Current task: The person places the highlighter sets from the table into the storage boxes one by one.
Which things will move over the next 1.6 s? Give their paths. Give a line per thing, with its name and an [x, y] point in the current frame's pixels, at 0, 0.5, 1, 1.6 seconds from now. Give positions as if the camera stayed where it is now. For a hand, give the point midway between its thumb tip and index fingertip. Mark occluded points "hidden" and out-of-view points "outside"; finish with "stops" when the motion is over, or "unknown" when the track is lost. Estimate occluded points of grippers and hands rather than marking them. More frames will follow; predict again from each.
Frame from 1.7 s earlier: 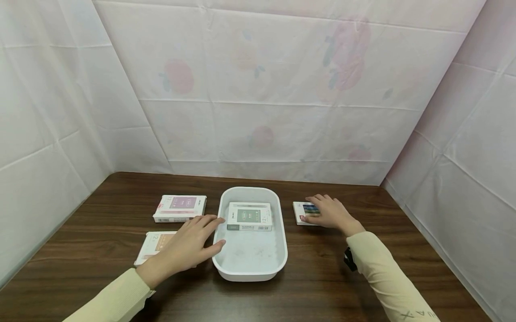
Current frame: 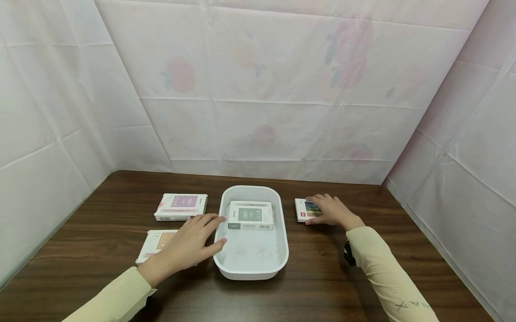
multicolor highlighter box: [315, 210] [314, 201] [304, 198] [285, 202]
right hand: [300, 211] [298, 203] [288, 200] [269, 204]

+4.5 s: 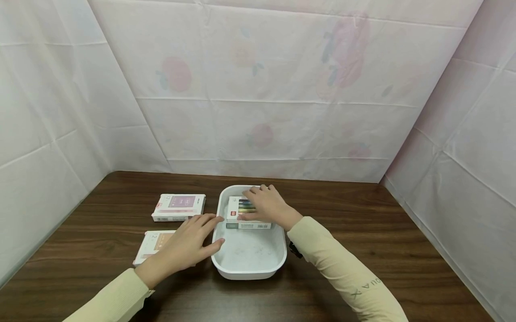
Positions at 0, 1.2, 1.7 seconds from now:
right hand: [234, 205] [263, 213] [268, 223]

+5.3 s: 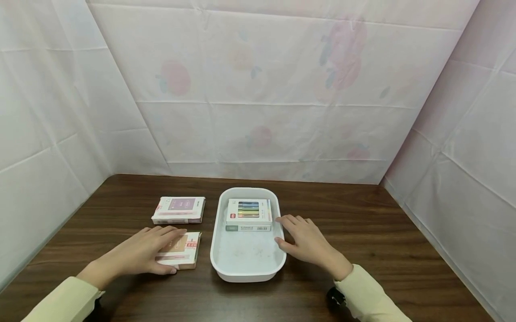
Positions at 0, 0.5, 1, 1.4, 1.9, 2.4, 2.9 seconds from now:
orange highlighter box: [168, 250] [166, 244] [168, 234] [178, 231] [192, 231] [210, 233] [230, 234]
left hand: [174, 251] [173, 245] [175, 235] [185, 232] [200, 231] [216, 234] [234, 236]

